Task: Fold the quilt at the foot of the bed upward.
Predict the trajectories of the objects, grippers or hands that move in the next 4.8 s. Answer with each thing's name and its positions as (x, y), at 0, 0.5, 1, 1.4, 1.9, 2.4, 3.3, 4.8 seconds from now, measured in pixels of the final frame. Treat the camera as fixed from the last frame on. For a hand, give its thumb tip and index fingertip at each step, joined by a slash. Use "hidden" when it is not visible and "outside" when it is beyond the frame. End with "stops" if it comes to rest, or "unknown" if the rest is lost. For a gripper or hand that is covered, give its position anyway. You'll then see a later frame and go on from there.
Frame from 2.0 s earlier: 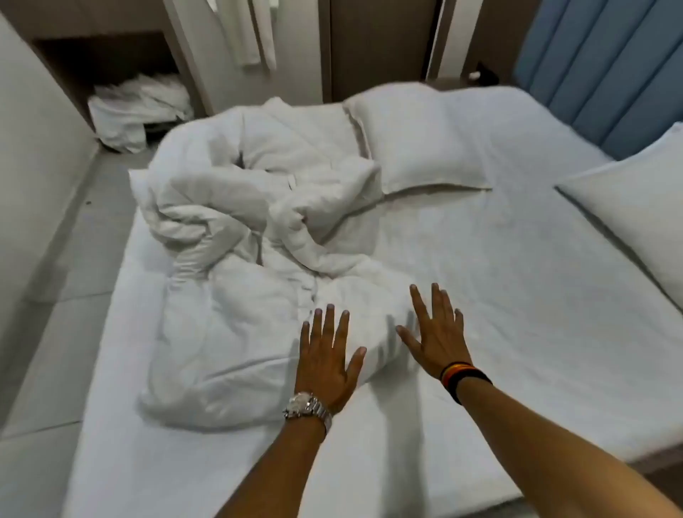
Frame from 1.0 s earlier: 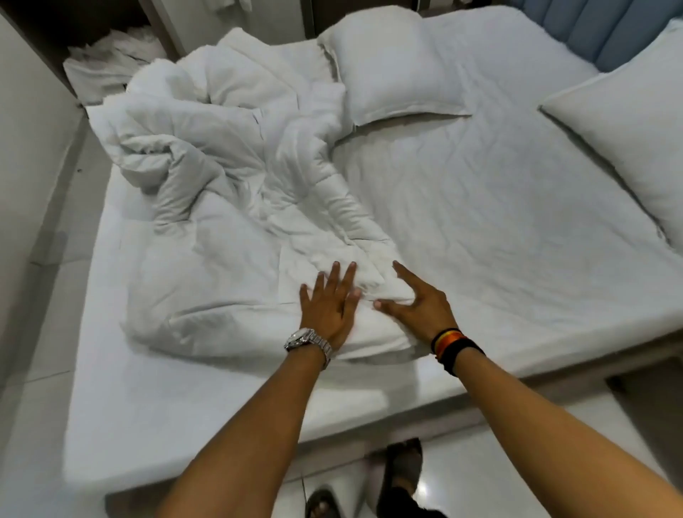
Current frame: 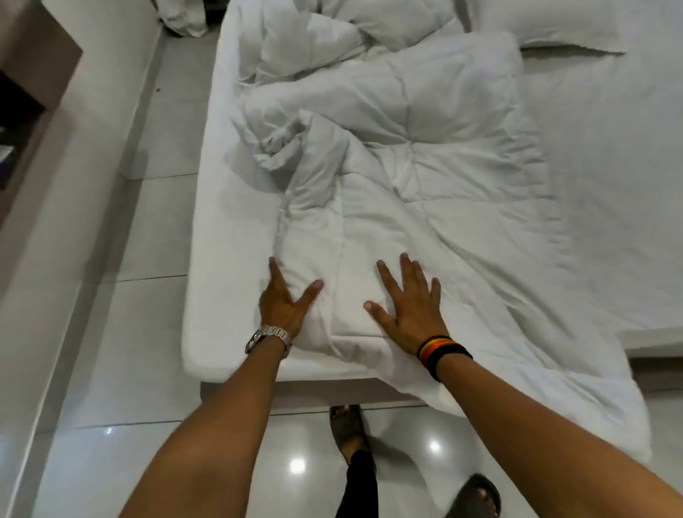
white quilt: (400, 203) (386, 213) (379, 216) (376, 194) (364, 201) (357, 198) (312, 117) outside
left hand: (320, 281)/(271, 259) (280, 319)/(231, 303) (247, 327)/(203, 319) (280, 237)/(237, 242) (257, 251)/(215, 252) (252, 203)/(230, 214) (206, 76)/(199, 91) outside
right hand: (370, 301)/(384, 261) (351, 310)/(368, 269) (351, 330)/(360, 295) (318, 265)/(331, 233) (311, 271)/(319, 244) (309, 247)/(327, 220) (240, 91)/(267, 67) (241, 22)/(267, 34)

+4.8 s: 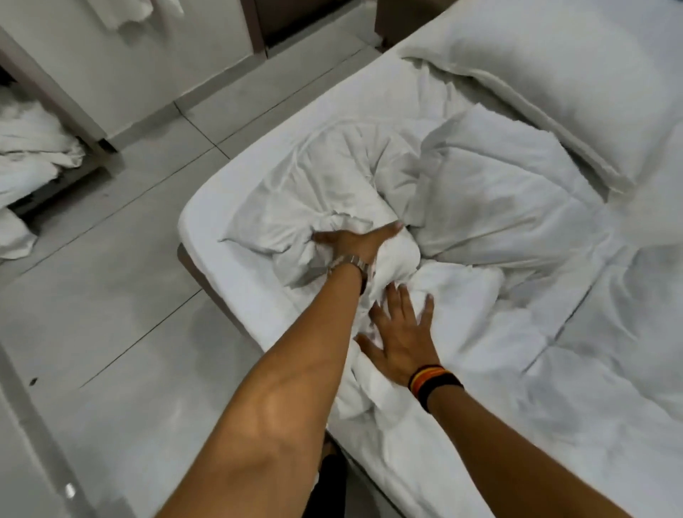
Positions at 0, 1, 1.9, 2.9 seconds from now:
white quilt: (480, 304) (319, 189) (319, 182) (295, 156)
left hand: (399, 216)/(328, 221) (159, 110)/(197, 144) (201, 113)/(183, 106) (257, 67)/(266, 49)
right hand: (357, 337)/(371, 308) (242, 148)/(269, 122) (252, 143)/(276, 124) (257, 129)/(286, 128)

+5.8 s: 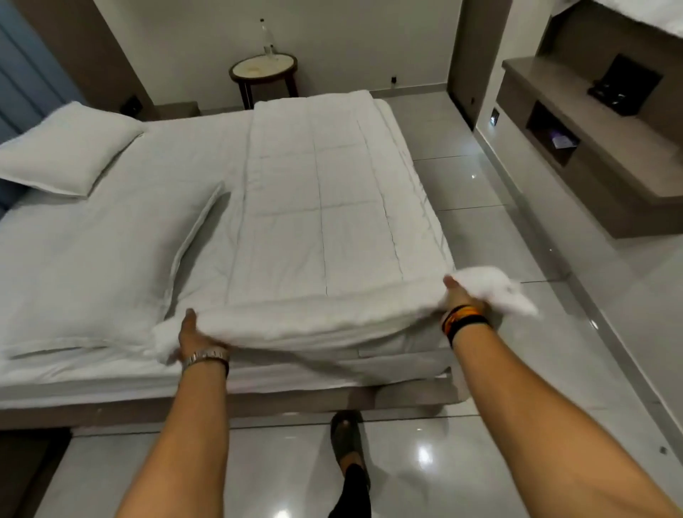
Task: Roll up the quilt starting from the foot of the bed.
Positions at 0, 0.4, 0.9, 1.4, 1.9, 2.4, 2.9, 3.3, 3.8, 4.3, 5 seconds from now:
white quilt: hidden (330, 218) (331, 249) (321, 283) (304, 221) (313, 232) (316, 234) (314, 280) (302, 269) (319, 234) (320, 270)

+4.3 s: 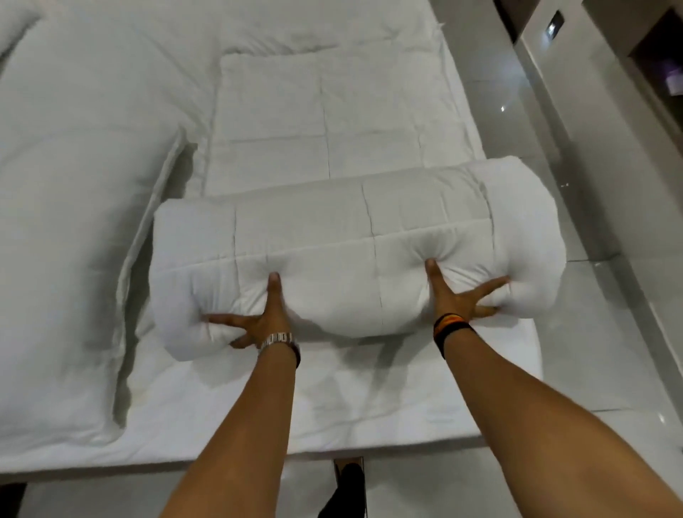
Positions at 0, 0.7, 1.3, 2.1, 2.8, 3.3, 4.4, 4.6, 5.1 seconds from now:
white quilt: (357, 256) (375, 347) (392, 377) (345, 213) (372, 424) (360, 293) (358, 253) (370, 252) (344, 264)
left hand: (279, 270)/(210, 319) (275, 392)/(190, 410) (190, 396)/(127, 377) (280, 242)/(211, 278) (219, 429)/(102, 450) (287, 250)/(254, 205) (292, 234)/(247, 204) (301, 234)/(251, 225) (308, 275)/(260, 331)
right hand: (427, 259)/(505, 279) (459, 372)/(537, 366) (542, 355)/(606, 321) (422, 226)/(486, 232) (542, 401)/(606, 380) (429, 243)/(460, 196) (414, 250)/(421, 199) (396, 204)/(404, 185) (326, 197)/(333, 195)

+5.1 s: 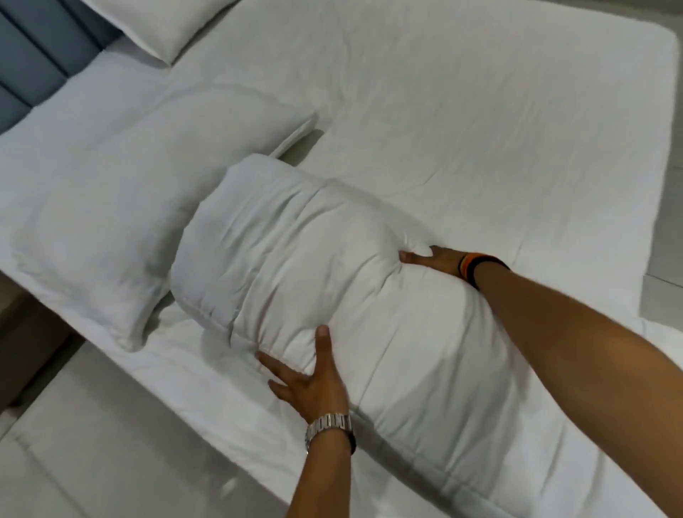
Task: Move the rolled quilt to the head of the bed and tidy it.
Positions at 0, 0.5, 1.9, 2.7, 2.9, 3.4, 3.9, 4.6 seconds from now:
white quilt: (374, 331) (344, 335) outside outside outside outside stops
white striped pillow: (133, 198) (133, 198) (133, 198) (133, 198) (133, 198) (135, 191) (34, 117) outside
left hand: (325, 326)/(257, 348) (284, 332)/(223, 347) outside (8, 110)/(4, 90) outside (83, 138)/(102, 141) outside outside
right hand: (395, 250)/(414, 244) (381, 231)/(397, 208) outside (14, 72)/(39, 56) outside/(25, 48) (135, 151)/(187, 159) (60, 57)/(125, 72) outside

